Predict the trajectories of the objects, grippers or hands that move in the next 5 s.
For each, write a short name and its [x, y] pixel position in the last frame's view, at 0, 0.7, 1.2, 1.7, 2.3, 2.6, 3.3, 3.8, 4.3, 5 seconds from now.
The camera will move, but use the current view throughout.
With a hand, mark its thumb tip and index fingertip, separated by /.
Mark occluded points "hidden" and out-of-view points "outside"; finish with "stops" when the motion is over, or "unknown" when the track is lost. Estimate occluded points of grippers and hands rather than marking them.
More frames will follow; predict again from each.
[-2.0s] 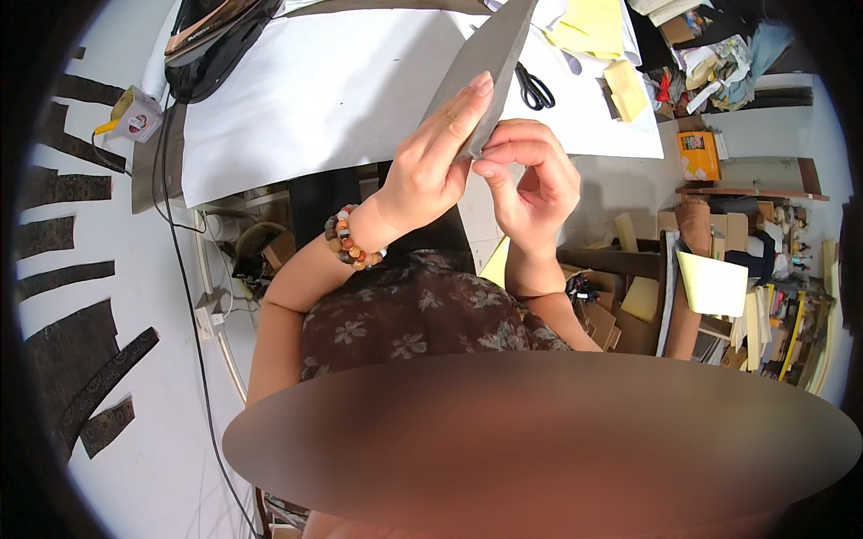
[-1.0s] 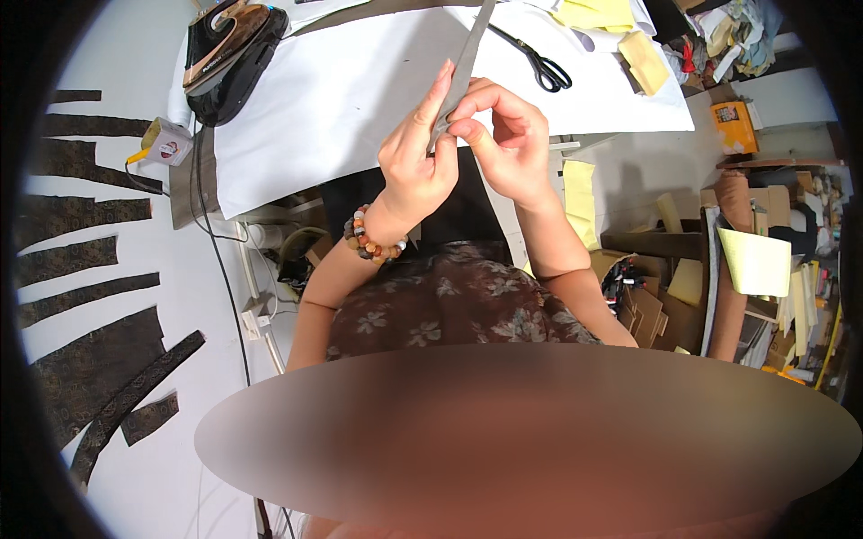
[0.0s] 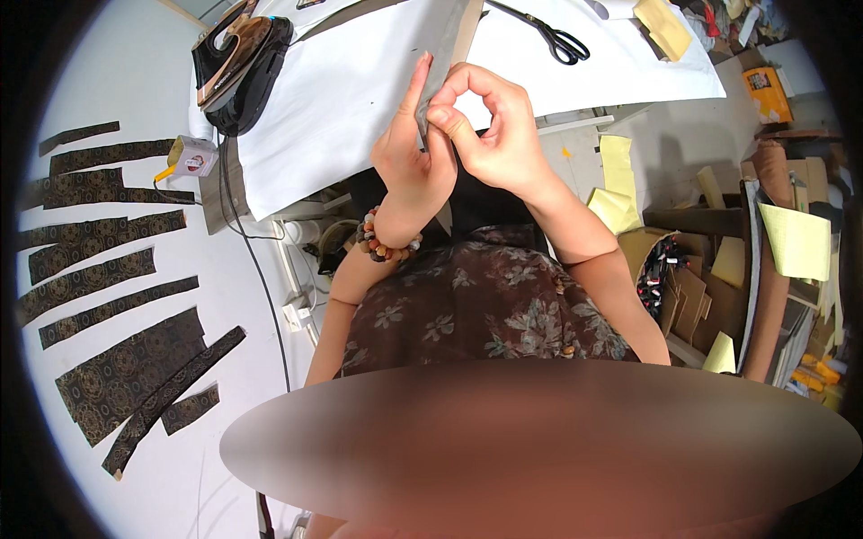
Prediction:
brown board backed with gray fabric: [450, 40] [448, 41] [447, 37] [455, 42] [443, 49] [419, 35] [422, 41] [424, 42] [421, 42] [400, 47]
left hand: [442, 110]/[413, 66] [444, 115]/[413, 68] [440, 121]/[416, 67] [433, 116]/[418, 67] [381, 98]/[374, 67] [347, 91]/[334, 69] [372, 117]/[351, 102] [374, 119]/[351, 109] [375, 117]/[347, 109] [340, 108]/[330, 97]
right hand: [431, 112]/[438, 109] [422, 116]/[435, 112] [426, 114]/[450, 90] [435, 128]/[438, 116] [565, 40]/[563, 33] [564, 53]/[571, 42] [386, 108]/[370, 97] [395, 102]/[374, 104] [379, 128]/[381, 112] [497, 37]/[501, 33]

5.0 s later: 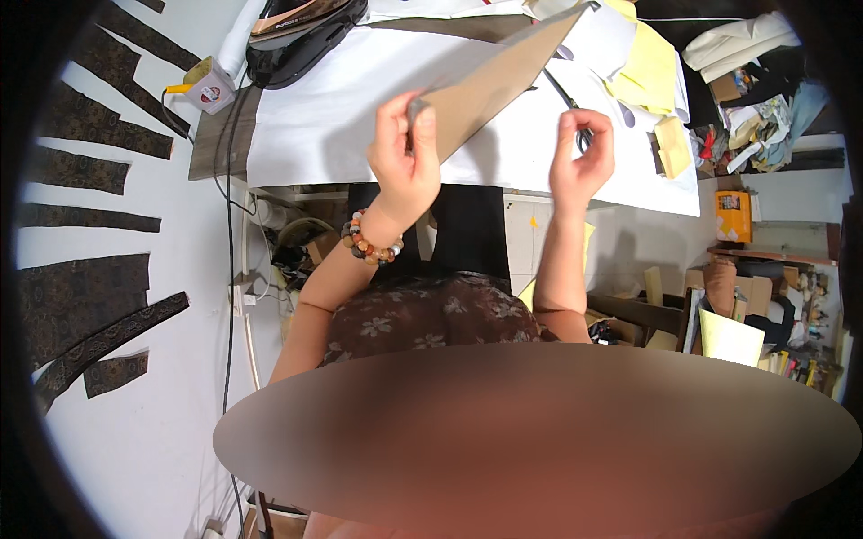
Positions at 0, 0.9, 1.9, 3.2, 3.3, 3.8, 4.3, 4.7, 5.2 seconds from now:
brown board backed with gray fabric: [489, 89] [434, 144] [433, 147] [432, 153] [432, 153] [431, 152] [438, 149] [437, 148] [475, 99]
black scissors: [569, 102] [587, 118] [421, 148] [410, 133] [410, 133] [424, 129] [575, 117] [568, 119] [569, 126]
left hand: [425, 114]/[418, 100] [332, 173]/[336, 185] [327, 168]/[328, 168] [329, 166]/[327, 167] [329, 166]/[326, 167] [328, 166]/[327, 167] [347, 174]/[355, 180] [347, 165]/[352, 178] [417, 123]/[408, 123]
right hand: [561, 117]/[567, 115] [596, 145]/[598, 126] [464, 165]/[448, 136] [459, 138]/[440, 118] [460, 138]/[441, 118] [472, 133]/[452, 114] [584, 144]/[592, 135] [576, 153]/[584, 139] [492, 132]/[496, 122]

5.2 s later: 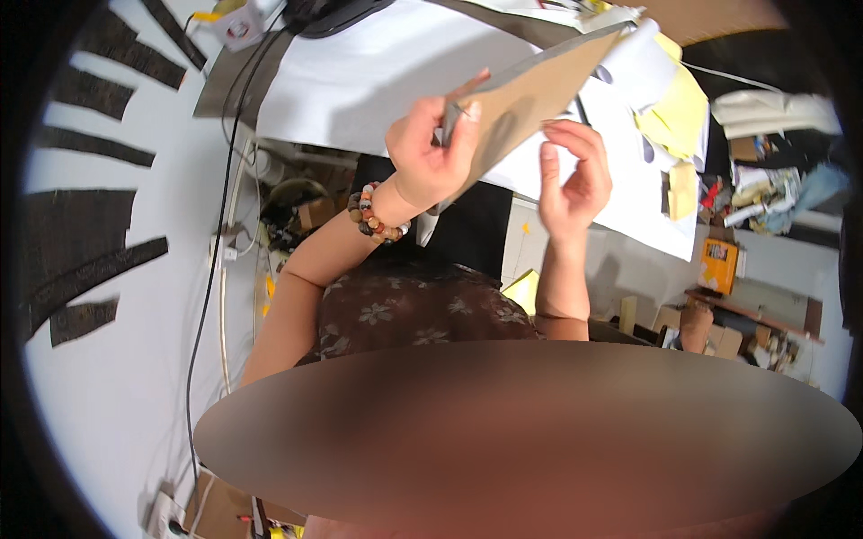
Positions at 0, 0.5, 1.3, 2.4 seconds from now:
brown board backed with gray fabric: [523, 101] [582, 126] stops
left hand: [471, 113]/[461, 110] [540, 172]/[535, 150] [534, 169]/[528, 156] [527, 171]/[528, 149]
right hand: [540, 141]/[549, 134] [524, 187]/[542, 179] [541, 184]/[537, 181] [541, 171]/[530, 175]

